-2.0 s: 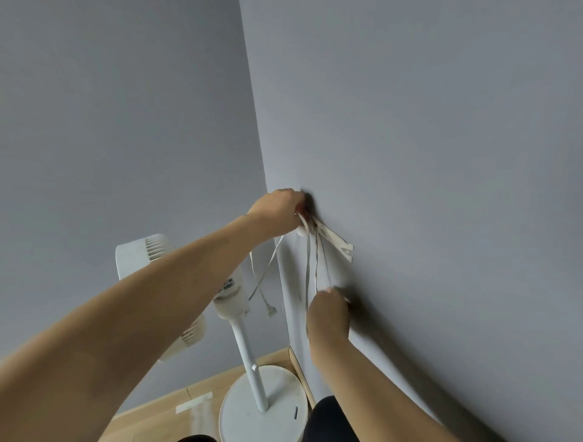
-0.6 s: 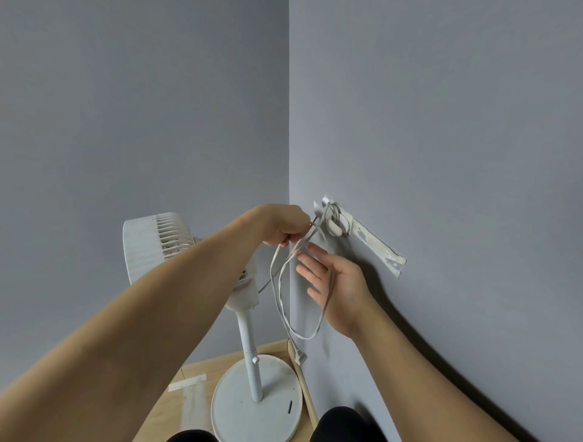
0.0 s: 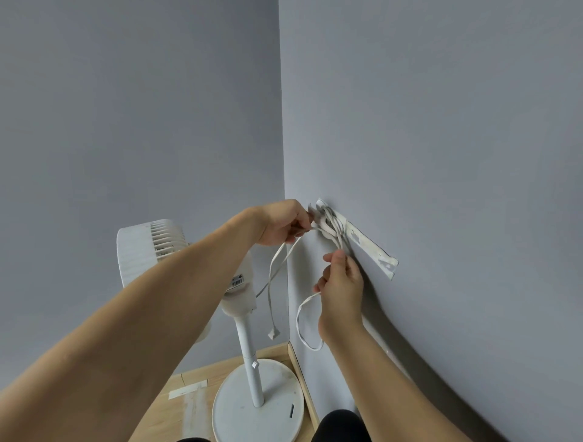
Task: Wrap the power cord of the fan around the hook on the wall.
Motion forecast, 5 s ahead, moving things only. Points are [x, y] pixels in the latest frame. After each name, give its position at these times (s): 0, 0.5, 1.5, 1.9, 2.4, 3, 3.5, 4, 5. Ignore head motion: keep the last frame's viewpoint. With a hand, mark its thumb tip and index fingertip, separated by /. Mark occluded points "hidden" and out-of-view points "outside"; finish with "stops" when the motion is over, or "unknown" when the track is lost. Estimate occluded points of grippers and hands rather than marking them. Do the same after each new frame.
white power cord with plug: [335, 239] [333, 244] [319, 240] [304, 196] [315, 134] [285, 137] [285, 140] [278, 164] [294, 269]
left hand: [305, 230]/[309, 224] [303, 235]/[304, 227] [301, 229]/[303, 236] [282, 149]/[289, 152] outside [260, 20]/[276, 20] [226, 79]/[247, 82] [200, 144]/[211, 152] [262, 273]/[265, 274]
right hand: [340, 254]/[322, 259] [339, 257]/[318, 259] [328, 250]/[312, 250] [311, 244]/[303, 273] [310, 190]/[312, 189] [304, 159]/[298, 160] [318, 169]/[313, 173] [307, 150]/[308, 147] [332, 248]/[324, 234]

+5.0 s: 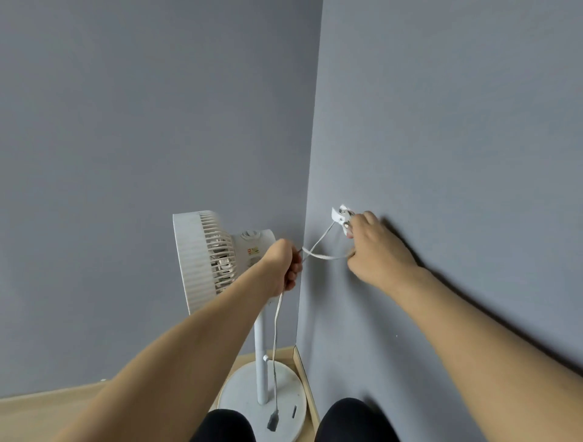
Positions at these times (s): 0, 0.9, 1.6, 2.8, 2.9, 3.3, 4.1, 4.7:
white power cord with plug: [324, 257] [356, 227] [354, 246] [348, 247] [347, 245] [330, 255] [329, 234] [351, 213]
left hand: [295, 260]/[298, 260] [349, 220]/[344, 224] [349, 221]/[341, 224] [352, 224]/[344, 223] [348, 219]/[339, 222] [305, 238]/[309, 243] [319, 232]/[322, 233] [334, 192]/[332, 197]
right hand: [359, 241]/[352, 229] [366, 295]/[344, 263] [350, 262]/[353, 252] [342, 257]/[336, 264] [338, 255]/[334, 262] [338, 236]/[335, 233] [334, 227]/[335, 226] [325, 241]/[315, 245]

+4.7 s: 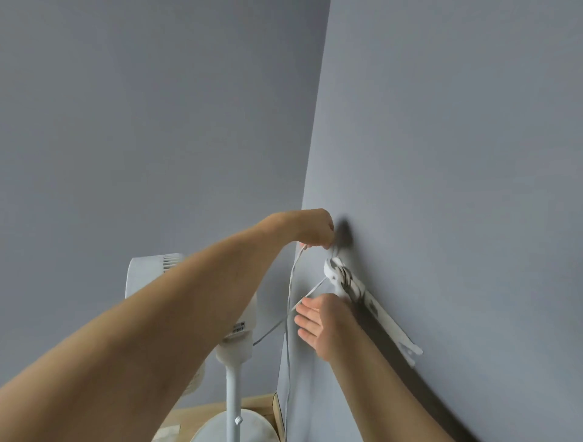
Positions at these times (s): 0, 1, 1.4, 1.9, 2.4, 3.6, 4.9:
white power cord with plug: [343, 268] [349, 194] [384, 147] [368, 298] [360, 298] [316, 291] [371, 223]
left hand: [325, 242]/[322, 246] [335, 119]/[337, 124] [370, 59]/[324, 58] [299, 297]/[311, 289] [350, 271]/[335, 273] [293, 295]/[298, 292] [369, 151]/[365, 146]
right hand: [311, 301]/[298, 303] [343, 237]/[317, 232] [391, 187]/[385, 172] [392, 304]/[413, 310] [373, 359]/[367, 359] [329, 278]/[330, 279] [323, 277]/[316, 262]

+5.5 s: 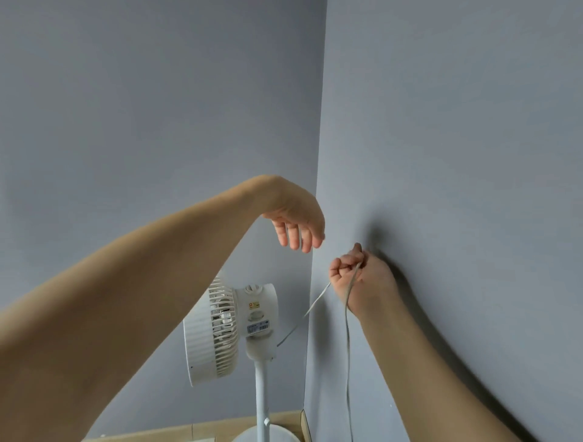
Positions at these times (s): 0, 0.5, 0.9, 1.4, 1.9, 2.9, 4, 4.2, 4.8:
white power cord with plug: [352, 281] [360, 294] [353, 297] [352, 292] [347, 280] [344, 273] [351, 285] stops
left hand: [319, 239]/[315, 245] [350, 270]/[343, 276] [352, 271]/[343, 270] [352, 274]/[345, 272] [302, 298]/[313, 301] [333, 238]/[326, 242] [345, 269]/[342, 271] [346, 273]/[341, 272] [348, 272]/[341, 270]
right hand: [360, 251]/[357, 246] [360, 313]/[352, 308] [348, 312]/[336, 314] [350, 303]/[340, 301] [340, 293]/[335, 294] [319, 309]/[325, 306] [356, 326]/[342, 316] [351, 324]/[339, 322] [347, 319]/[335, 313]

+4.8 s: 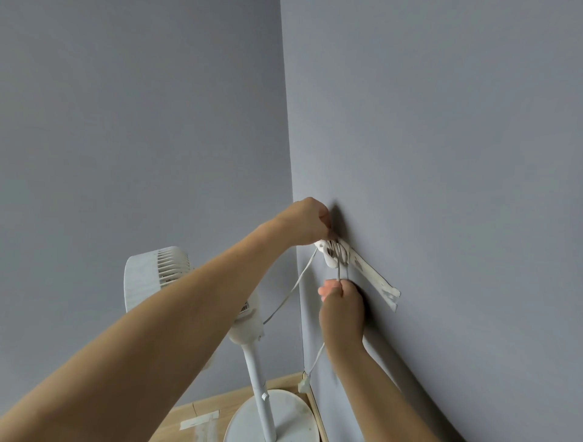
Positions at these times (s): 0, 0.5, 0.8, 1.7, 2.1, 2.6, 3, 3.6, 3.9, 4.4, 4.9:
white power cord with plug: [337, 254] [337, 254] [334, 250] [339, 238] [330, 237] [327, 226] [327, 227] [326, 225] [325, 232] [339, 245] [338, 248]
left hand: [332, 235]/[323, 232] [338, 234]/[326, 230] [339, 234]/[328, 227] [302, 272]/[309, 279] [301, 215]/[305, 222] [313, 208]/[319, 217] [318, 200]/[323, 209] [319, 195]/[320, 206] [326, 202]/[325, 213] [327, 222]/[331, 230] [323, 234]/[334, 232]
right hand: [334, 290]/[321, 285] [336, 275]/[327, 270] [332, 268]/[319, 272] [321, 246]/[323, 242] [307, 253]/[301, 260] [323, 226]/[313, 245] [327, 226]/[318, 241] [324, 224]/[319, 244] [326, 243]/[317, 251] [343, 269]/[325, 272] [346, 297]/[328, 297]

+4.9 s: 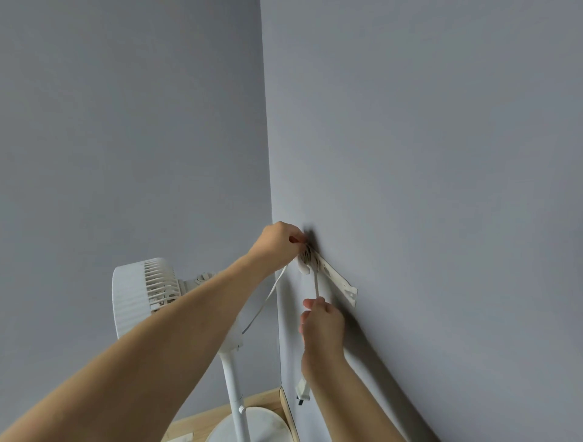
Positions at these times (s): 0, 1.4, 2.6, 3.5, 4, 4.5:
left hand: [299, 246]/[309, 244] [262, 268]/[278, 267] [319, 244]/[305, 251] [308, 248]/[303, 241] stops
right hand: [319, 302]/[302, 302] [296, 260]/[294, 242] [325, 276]/[300, 273] [312, 295]/[302, 294] [303, 293]/[295, 291] [302, 295]/[295, 290]

